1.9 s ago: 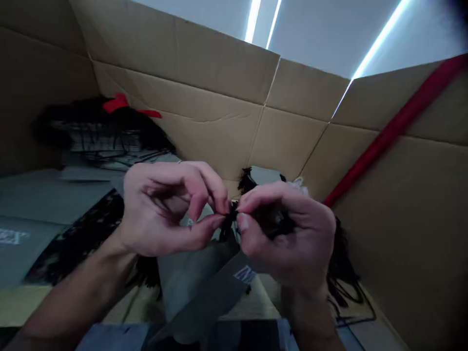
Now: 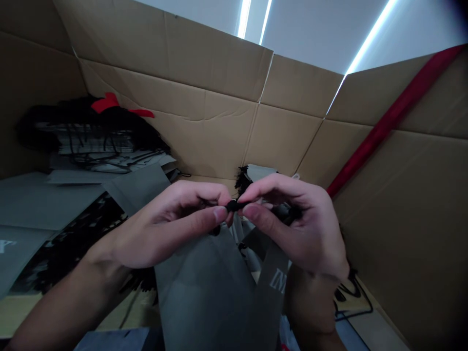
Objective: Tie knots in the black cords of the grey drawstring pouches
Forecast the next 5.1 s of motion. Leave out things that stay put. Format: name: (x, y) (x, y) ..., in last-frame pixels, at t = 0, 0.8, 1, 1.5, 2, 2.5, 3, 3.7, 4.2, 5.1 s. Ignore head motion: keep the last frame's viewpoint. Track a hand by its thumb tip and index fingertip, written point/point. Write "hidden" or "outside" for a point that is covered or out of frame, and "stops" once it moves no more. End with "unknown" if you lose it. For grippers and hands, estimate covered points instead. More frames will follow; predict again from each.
grey drawstring pouch: (206, 292) (210, 287) (212, 287) (187, 284) (175, 287) (174, 286) (178, 277) (180, 288) (170, 303) (187, 292)
grey drawstring pouch: (271, 297) (261, 291) (283, 292) (244, 276) (234, 278) (234, 282) (226, 296) (236, 297) (249, 302) (237, 295)
left hand: (231, 208)/(214, 232) (240, 212)/(219, 238) (238, 208)/(218, 236) (245, 209)/(209, 229) (245, 211)/(211, 232) (238, 205)/(223, 230) (235, 220)/(225, 244) (247, 231)/(224, 241) (231, 229)/(229, 250) (243, 228)/(218, 247)
right hand: (222, 218)/(239, 208) (217, 220)/(238, 211) (259, 207)/(262, 207) (245, 213)/(262, 199) (225, 218)/(246, 209) (221, 208)/(236, 205) (224, 212)/(241, 215) (218, 245)/(223, 222) (219, 258)/(228, 228) (227, 218)/(238, 205)

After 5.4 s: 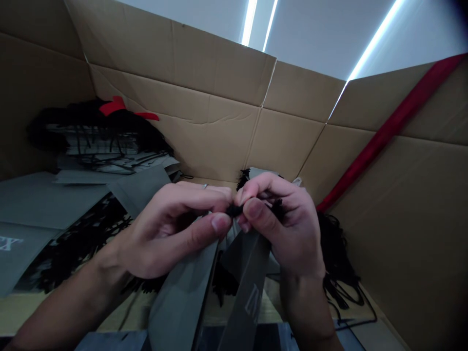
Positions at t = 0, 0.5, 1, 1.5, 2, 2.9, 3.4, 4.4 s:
grey drawstring pouch: (183, 297) (192, 297) (190, 291) (213, 234) (210, 199) (195, 219) (198, 219) (201, 237)
grey drawstring pouch: (247, 297) (256, 299) (257, 289) (280, 314) (297, 278) (287, 283) (281, 282) (319, 250)
left hand: (243, 226)/(215, 245) (257, 237)/(224, 261) (238, 213)/(220, 237) (225, 191)/(222, 199) (192, 172)/(190, 165) (176, 200)/(171, 192) (181, 195)/(175, 187) (222, 184)/(218, 193)
right hand: (233, 219)/(239, 204) (220, 254)/(228, 222) (230, 235)/(239, 208) (238, 237)/(252, 226) (237, 196)/(258, 208) (240, 234)/(240, 227) (242, 237)/(243, 227) (284, 209)/(288, 204)

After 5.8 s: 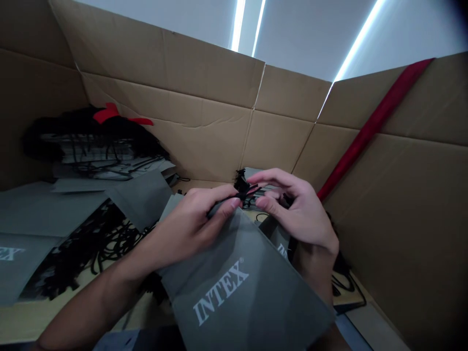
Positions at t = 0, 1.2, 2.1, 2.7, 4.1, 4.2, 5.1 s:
grey drawstring pouch: (278, 242) (254, 268) (253, 274) (259, 284) (248, 272) (247, 275) (244, 266)
grey drawstring pouch: (238, 288) (219, 276) (221, 287) (224, 288) (223, 284) (222, 285) (218, 276)
left hand: (238, 202)/(237, 216) (237, 213)/(248, 209) (229, 227)/(234, 227) (235, 228)/(214, 231) (231, 225)/(231, 229) (231, 221)/(226, 232) (223, 215)/(228, 222)
right hand: (245, 200)/(246, 182) (244, 212)/(247, 206) (242, 221)/(239, 220) (238, 230)/(240, 228) (245, 220)/(240, 216) (245, 222)/(242, 217) (241, 211)/(238, 208)

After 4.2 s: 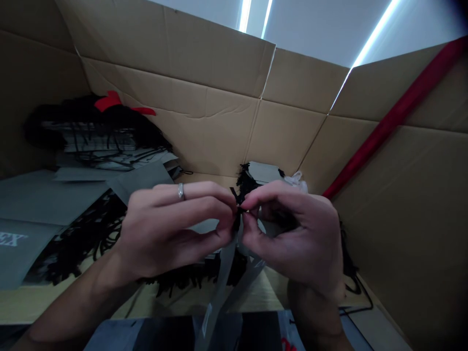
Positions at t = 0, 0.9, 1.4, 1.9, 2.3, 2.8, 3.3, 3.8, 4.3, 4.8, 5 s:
grey drawstring pouch: (247, 278) (245, 267) (245, 260) (245, 264) (242, 263) (242, 261) (241, 268) (237, 266) (238, 268) (240, 269) (243, 266)
grey drawstring pouch: (219, 288) (215, 277) (218, 275) (196, 283) (180, 276) (209, 282) (215, 276) (202, 274) (215, 274) stops
left hand: (231, 217)/(225, 229) (223, 210)/(228, 219) (232, 203)/(226, 218) (232, 203)/(219, 211) (229, 198)/(222, 205) (227, 212)/(225, 223) (231, 210)/(209, 225) (231, 207)/(230, 207) (210, 234)/(240, 216) (227, 226)/(228, 216) (233, 219)/(227, 213)
right hand: (248, 219)/(244, 213) (244, 207)/(240, 203) (245, 202)/(240, 203) (242, 201)/(242, 199) (245, 201)/(244, 200) (244, 203)/(244, 203) (237, 206)/(247, 203) (242, 196)/(247, 196) (241, 197)/(245, 197) (239, 201)/(246, 202) (238, 202)/(246, 202)

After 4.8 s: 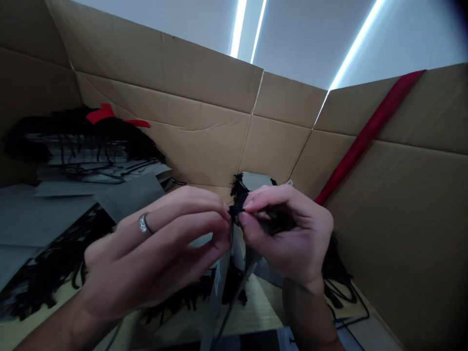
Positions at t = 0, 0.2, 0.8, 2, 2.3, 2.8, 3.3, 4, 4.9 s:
grey drawstring pouch: (240, 285) (243, 281) (275, 284) (269, 302) (265, 296) (266, 282) (268, 287) (269, 282) (268, 286)
grey drawstring pouch: (218, 288) (218, 288) (210, 304) (216, 302) (208, 307) (201, 303) (208, 298) (210, 278) (204, 293)
left hand: (225, 240)/(227, 229) (232, 232)/(226, 227) (239, 223)/(241, 228) (233, 231)/(235, 243) (228, 226)/(221, 250) (239, 226)/(240, 218) (237, 219)/(236, 222) (230, 223)/(229, 238) (230, 223)/(212, 246)
right hand: (236, 214)/(244, 215) (236, 215)/(244, 215) (242, 224)/(255, 201) (222, 258)/(238, 235) (224, 260)/(238, 220) (231, 226)/(247, 214) (234, 228)/(244, 218) (235, 224)/(250, 218) (223, 245)/(240, 217)

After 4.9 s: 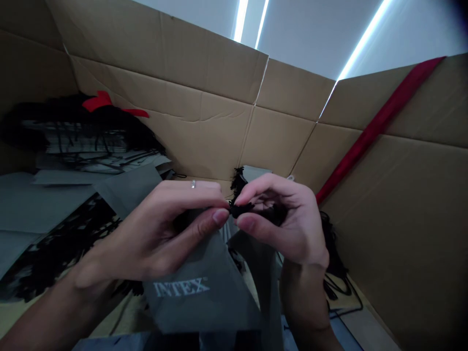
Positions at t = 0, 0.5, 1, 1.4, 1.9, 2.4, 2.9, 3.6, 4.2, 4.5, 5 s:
grey drawstring pouch: (265, 278) (262, 279) (260, 278) (263, 274) (258, 279) (268, 278) (267, 285) (277, 289) (259, 278) (257, 279) (253, 284)
grey drawstring pouch: (199, 283) (205, 292) (209, 284) (206, 286) (203, 290) (200, 289) (206, 296) (206, 303) (198, 293) (196, 293) (201, 296)
left hand: (228, 214)/(209, 237) (236, 221)/(236, 212) (229, 213)/(232, 220) (236, 214)/(229, 222) (232, 218)/(224, 233) (233, 214)/(220, 235) (233, 226)/(206, 250) (228, 211)/(219, 244) (235, 215)/(239, 220) (229, 217)/(230, 228) (222, 218)/(219, 235)
right hand: (220, 236)/(238, 209) (223, 219)/(240, 209) (221, 214)/(237, 207) (222, 223)/(238, 209) (226, 218)/(242, 216) (238, 205)/(249, 197) (223, 253)/(236, 220) (239, 235)/(246, 199) (222, 221)/(242, 210) (219, 226)/(238, 212) (219, 224)/(233, 214)

